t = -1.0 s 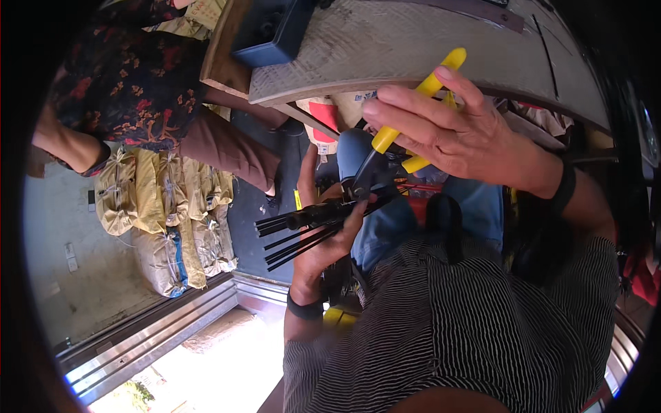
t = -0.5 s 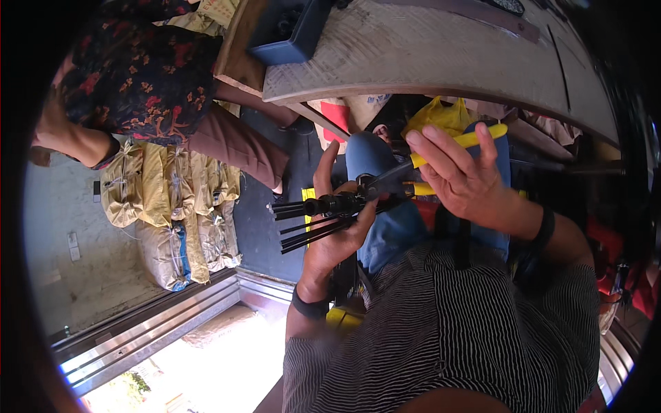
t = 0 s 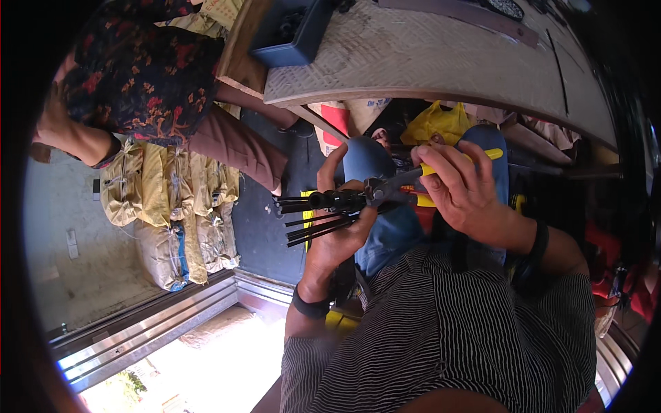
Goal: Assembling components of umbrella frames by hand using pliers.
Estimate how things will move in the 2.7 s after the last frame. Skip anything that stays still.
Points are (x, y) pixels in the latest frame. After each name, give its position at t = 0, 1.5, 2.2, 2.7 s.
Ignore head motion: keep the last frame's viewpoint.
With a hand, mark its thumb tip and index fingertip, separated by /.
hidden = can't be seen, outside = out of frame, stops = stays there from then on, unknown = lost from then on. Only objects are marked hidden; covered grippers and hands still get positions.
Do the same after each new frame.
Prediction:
yellow-handled pliers: (418, 186) (408, 181) (403, 186) (405, 180)
black umbrella frame with ribs: (333, 209) (322, 207) (316, 182) (315, 202)
left hand: (365, 198)/(340, 152) (324, 211)/(362, 170) (302, 190)/(362, 167) (309, 209)/(352, 181)
right hand: (429, 184)/(423, 163) (435, 182)/(420, 168) (415, 206)/(410, 192) (431, 199)/(406, 166)

